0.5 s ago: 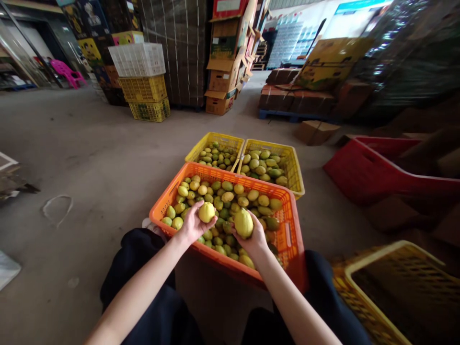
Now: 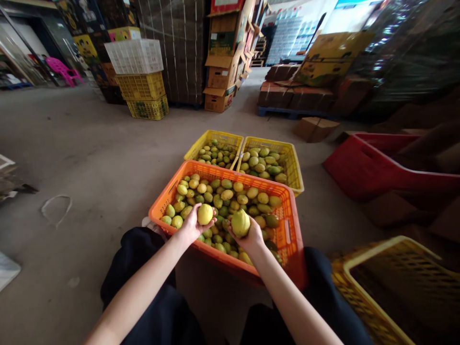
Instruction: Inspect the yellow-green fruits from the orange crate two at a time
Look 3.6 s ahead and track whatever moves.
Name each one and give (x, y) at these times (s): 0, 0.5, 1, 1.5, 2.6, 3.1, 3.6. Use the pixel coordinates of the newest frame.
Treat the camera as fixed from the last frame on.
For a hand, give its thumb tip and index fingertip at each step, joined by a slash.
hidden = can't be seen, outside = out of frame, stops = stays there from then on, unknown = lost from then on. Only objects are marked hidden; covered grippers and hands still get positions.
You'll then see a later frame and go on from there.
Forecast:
small yellow lemon: (205, 215) (203, 212) (202, 211) (198, 212) (223, 207) (224, 209) (206, 213)
large yellow-green lemon: (241, 223) (240, 223) (238, 224) (241, 222) (253, 224) (256, 225) (248, 224)
left hand: (203, 204)/(212, 207) (200, 202)/(209, 203) (199, 203)/(207, 202) (194, 202)/(199, 201) (218, 199)/(226, 200) (221, 201)/(231, 202) (202, 203)/(207, 202)
right hand: (243, 216)/(238, 214) (242, 216)/(239, 214) (241, 218)/(236, 216) (242, 216)/(239, 213) (257, 215)/(253, 213) (260, 217)/(253, 214) (250, 214)/(247, 214)

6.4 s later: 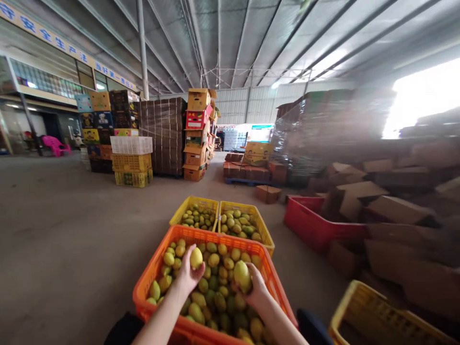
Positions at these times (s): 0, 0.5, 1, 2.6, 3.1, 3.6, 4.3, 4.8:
small yellow lemon: (196, 258) (214, 245) (208, 253) hidden hidden hidden hidden hidden
large yellow-green lemon: hidden (250, 253) (236, 261) outside hidden hidden hidden hidden
left hand: (195, 247)/(198, 252) (208, 238)/(215, 241) (207, 242)/(211, 244) (201, 302)/(195, 290) unknown

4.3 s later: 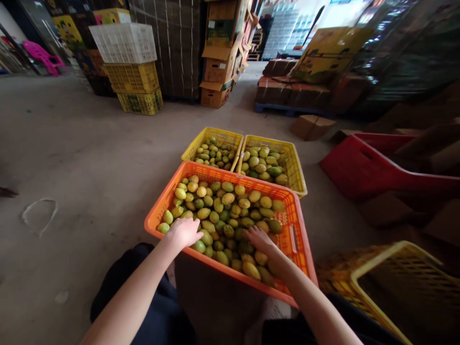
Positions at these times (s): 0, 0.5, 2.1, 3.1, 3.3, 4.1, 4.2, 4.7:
large green lemon: hidden (292, 194) (300, 213) (268, 203) (260, 202) (261, 204) (259, 203) (264, 199)
yellow lemon: hidden hidden hidden (241, 196) (235, 194) (236, 198) (235, 198) (230, 193)
left hand: (202, 232)/(198, 225) (214, 230)/(207, 223) unknown
right hand: (247, 237)/(242, 235) (312, 185)/(277, 184) (306, 195)/(301, 198) (280, 190)/(274, 187) (274, 188)/(265, 182) (271, 190)/(268, 187) (269, 190)/(266, 187) (270, 190)/(263, 188)

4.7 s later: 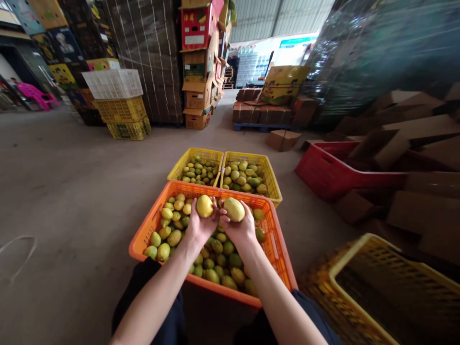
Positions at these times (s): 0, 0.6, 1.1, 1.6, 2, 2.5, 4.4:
large green lemon: (234, 209) (233, 200) (226, 206) (227, 207) (227, 209) (226, 213) (225, 213)
left hand: (198, 199)/(208, 197) (214, 209)/(206, 195) (213, 220)/(203, 200) (214, 220)/(208, 200) (213, 217)/(210, 202) (209, 220)/(215, 196) (201, 201)/(217, 209)
right hand: (237, 200)/(231, 199) (225, 206)/(233, 195) (216, 219)/(222, 198) (219, 219)/(222, 198) (222, 219)/(222, 200) (222, 222)/(222, 193) (227, 203)/(217, 219)

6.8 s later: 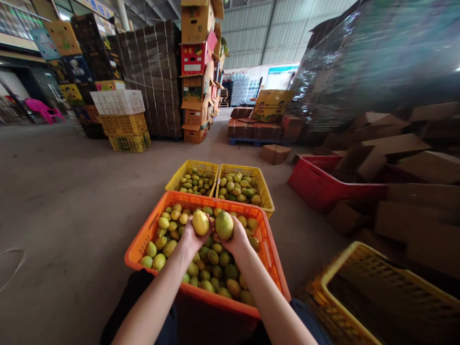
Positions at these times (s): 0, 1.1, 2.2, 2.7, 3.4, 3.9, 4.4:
large green lemon: (224, 225) (222, 224) (223, 229) (221, 222) (233, 215) (229, 217) (258, 219)
yellow lemon: (201, 222) (205, 225) (203, 225) (202, 218) (200, 218) (203, 216) (227, 304)
left hand: (196, 215)/(201, 211) (195, 213)/(200, 215) (190, 202)/(195, 188) (193, 204)/(202, 197) (197, 207)/(205, 199) (195, 204)/(199, 196) (239, 289)/(242, 290)
right hand: (226, 216)/(220, 216) (227, 209)/(226, 214) (236, 214)/(228, 199) (231, 210)/(220, 204) (238, 207)/(231, 200) (236, 207)/(230, 201) (263, 212)/(259, 205)

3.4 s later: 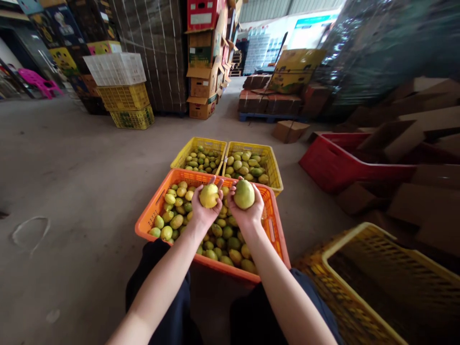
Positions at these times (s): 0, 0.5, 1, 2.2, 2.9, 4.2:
large green lemon: (244, 194) (239, 195) (270, 197) (234, 223) hidden hidden
yellow lemon: (208, 196) (211, 194) (232, 272) hidden hidden hidden
left hand: (205, 185)/(213, 176) (202, 181)/(207, 174) (244, 261)/(247, 261) (173, 194)/(181, 192) (167, 193)/(174, 191) (186, 181)/(193, 181)
right hand: (249, 185)/(242, 178) (247, 185)/(241, 179) (276, 191)/(272, 183) (240, 215)/(236, 214) (270, 222)/(267, 220) (230, 230)/(228, 221)

